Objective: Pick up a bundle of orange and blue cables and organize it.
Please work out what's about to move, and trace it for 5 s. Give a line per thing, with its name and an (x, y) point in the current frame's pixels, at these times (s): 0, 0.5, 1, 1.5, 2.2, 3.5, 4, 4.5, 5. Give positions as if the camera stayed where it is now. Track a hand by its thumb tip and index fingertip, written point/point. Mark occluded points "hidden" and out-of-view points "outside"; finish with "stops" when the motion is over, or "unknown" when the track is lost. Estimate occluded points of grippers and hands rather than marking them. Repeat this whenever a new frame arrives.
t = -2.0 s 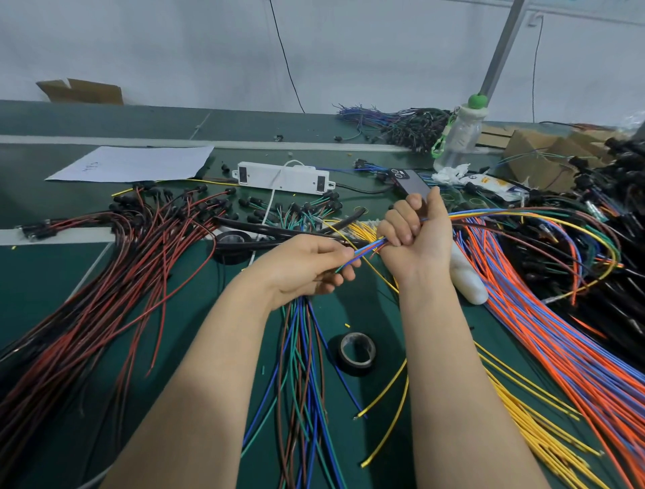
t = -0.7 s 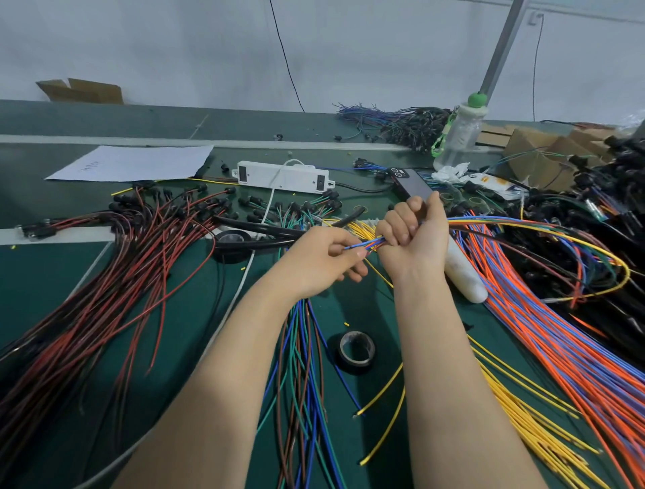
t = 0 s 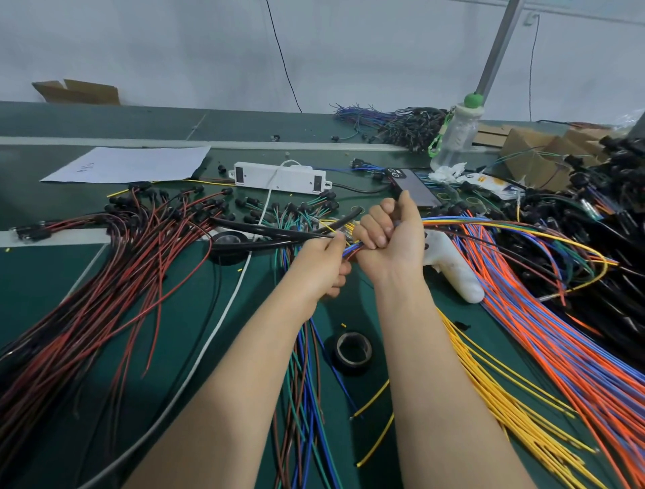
multicolored wire bundle: (472, 221) (470, 224) (475, 224) (505, 227) (482, 208) (472, 201) (474, 205) (478, 204) (491, 207)
black tubing sleeve: (272, 232) (272, 232) (272, 232) (321, 228) (321, 208) (273, 308) (277, 303) (285, 287) (334, 232)
left hand: (342, 232)/(345, 253) (350, 234)/(353, 239) (356, 238)/(358, 245) (313, 225)/(316, 217) (313, 206)/(322, 209) (344, 222)/(352, 242) (337, 223)/(343, 250) (330, 222)/(340, 248) (332, 232)/(339, 258)
right hand: (398, 190)/(387, 210) (401, 199)/(382, 212) (404, 192)/(393, 212) (453, 201)/(431, 215) (392, 183)/(371, 199) (350, 205)/(359, 225) (354, 201)/(361, 224) (374, 201)/(376, 223) (386, 194)/(389, 217)

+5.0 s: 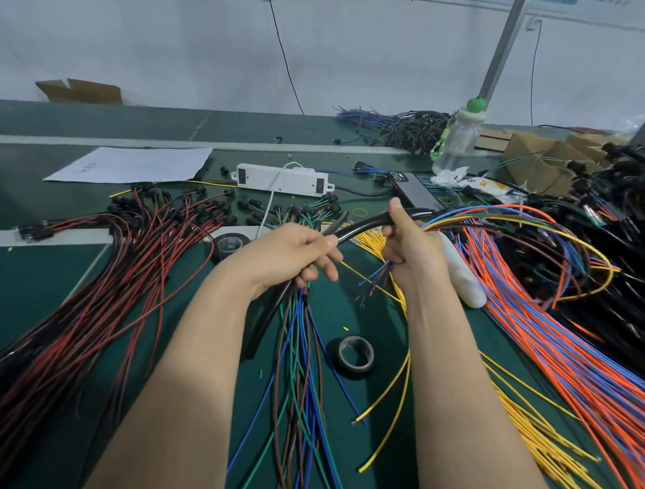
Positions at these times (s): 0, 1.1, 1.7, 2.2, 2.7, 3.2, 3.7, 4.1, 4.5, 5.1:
multicolored wire bundle: (494, 213) (503, 213) (511, 216) (480, 212) (555, 222) (545, 213) (528, 212) (504, 212) (507, 224) (502, 219)
black tubing sleeve: (338, 236) (337, 225) (317, 168) (231, 242) (234, 229) (349, 183) (337, 191) (324, 179) (316, 180) (308, 165)
left hand: (335, 236)/(341, 261) (317, 229)/(321, 249) (234, 150)/(246, 162) (333, 209)/(333, 208) (340, 233)/(350, 231) (366, 208)/(382, 235) (365, 226)/(364, 249) (357, 215)/(366, 236) (347, 225)/(361, 240) (349, 218)/(349, 238)
right hand: (389, 198)/(392, 221) (405, 198)/(406, 220) (416, 193)/(411, 207) (356, 205)/(368, 222) (505, 184)/(482, 195) (448, 174)/(436, 189) (424, 176)/(403, 195) (404, 184)/(378, 195) (436, 187)/(421, 202) (431, 181)/(416, 200)

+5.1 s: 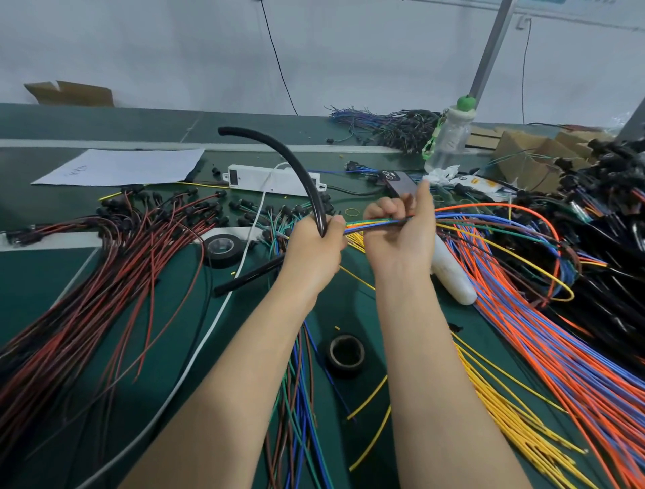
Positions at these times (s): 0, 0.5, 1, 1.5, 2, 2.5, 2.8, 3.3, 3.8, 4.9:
multicolored wire bundle: (489, 216) (494, 220) (510, 214) (514, 214) (524, 208) (540, 220) (537, 215) (549, 230) (545, 241) (461, 217)
black tubing sleeve: (295, 165) (292, 163) (313, 173) (317, 177) (325, 205) (287, 171) (276, 188) (288, 204) (295, 225) (246, 204)
left hand: (338, 217)/(339, 237) (340, 218)/(341, 234) (355, 227)/(359, 236) (349, 231)/(358, 238) (358, 242)/(354, 249) (308, 185)/(334, 200) (324, 182)/(338, 183) (360, 196)/(368, 200) (376, 208)/(382, 205) (320, 182)/(321, 175)
right hand: (420, 179)/(404, 198) (416, 191)/(396, 202) (414, 179)/(400, 199) (413, 184)/(400, 201) (420, 174)/(404, 200) (453, 182)/(434, 199) (456, 172)/(441, 189) (477, 182)/(460, 193) (489, 193)/(459, 196) (404, 167)/(381, 192)

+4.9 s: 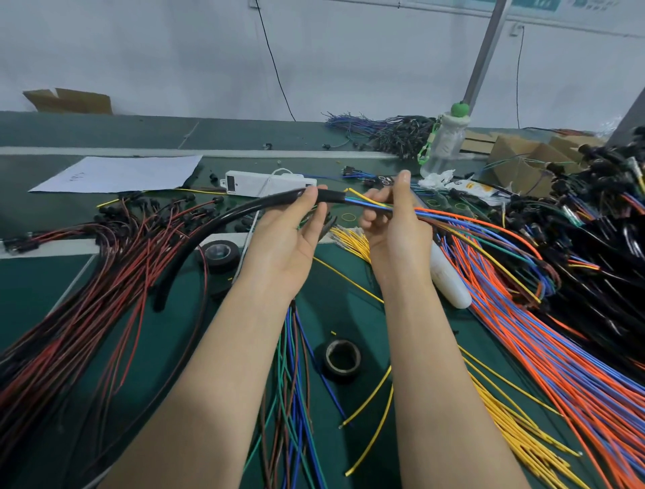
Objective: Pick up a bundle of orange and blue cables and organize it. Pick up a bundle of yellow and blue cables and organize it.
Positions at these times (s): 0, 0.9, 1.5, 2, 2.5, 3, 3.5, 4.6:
multicolored wire bundle: (453, 222) (448, 216) (425, 212) (378, 215) (376, 204) (361, 196) (325, 187) (574, 124)
black tubing sleeve: (242, 211) (241, 202) (259, 209) (243, 215) (236, 218) (229, 218) (245, 203) (574, 89)
left hand: (315, 188)/(317, 182) (315, 181)/(324, 176) (343, 198)/(353, 192) (338, 201)/(345, 200) (331, 193)/(335, 194) (317, 186)/(322, 180) (317, 185)/(326, 169) outside
right hand: (398, 173)/(375, 198) (405, 170)/(374, 179) (374, 173)/(363, 196) (403, 187)/(386, 208) (417, 179)/(398, 196) (414, 184)/(394, 195) (391, 177)/(379, 183) outside

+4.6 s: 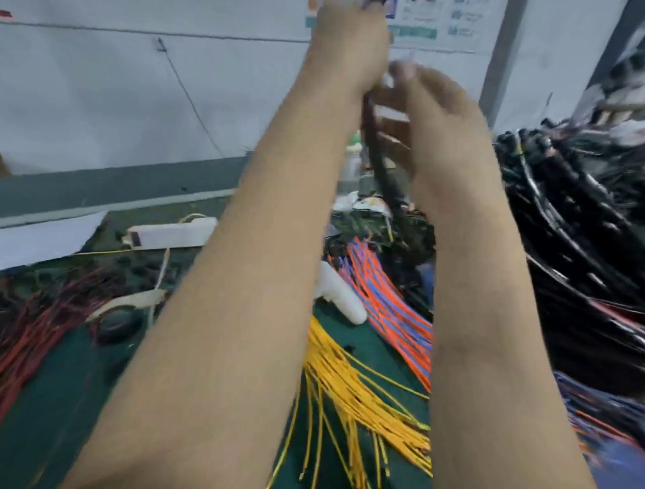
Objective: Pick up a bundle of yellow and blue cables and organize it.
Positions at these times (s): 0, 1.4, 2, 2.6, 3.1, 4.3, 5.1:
black tubing sleeve: hidden (140, 334) (140, 314) (216, 308) stops
multicolored wire bundle: hidden hidden hidden (101, 365) (144, 311) (100, 343) (308, 311)
left hand: (370, 30)/(382, 39) (42, 343)/(12, 341) (45, 310)/(40, 317) (94, 313)/(90, 324) (51, 153)/(35, 152) (1, 85)/(26, 108) (244, 156)/(219, 155)
right hand: (403, 65)/(389, 74) (210, 290)/(222, 291) (91, 307)/(124, 297) (178, 298)/(199, 285) (197, 261)/(187, 260) (279, 277)/(281, 286) (366, 282)/(368, 285)

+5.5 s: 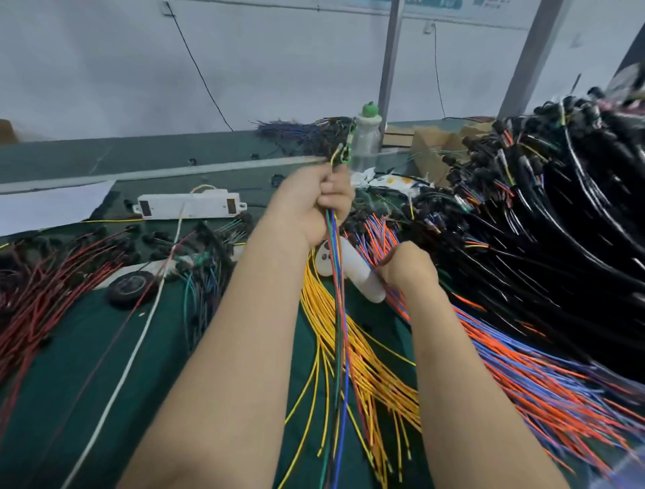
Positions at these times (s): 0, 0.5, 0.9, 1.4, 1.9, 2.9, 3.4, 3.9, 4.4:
multicolored wire bundle: (340, 302) (331, 328) (348, 316) (325, 233) (282, 198) (349, 223) (368, 226) (380, 223) (367, 230)
left hand: (342, 169)/(345, 167) (334, 213)/(340, 217) (359, 215)/(373, 212) (273, 92)/(282, 101) (257, 207)/(275, 246) (240, 249)/(256, 252) (268, 274)/(268, 251) (264, 245)/(276, 241) (238, 228)/(255, 225)
right hand: (378, 272)/(387, 271) (380, 266)/(390, 270) (357, 203)/(356, 210) (293, 130)/(270, 183) (333, 109)/(319, 136) (301, 205)/(278, 230) (327, 209)/(297, 228) (334, 208)/(311, 221) (310, 206)/(279, 226)

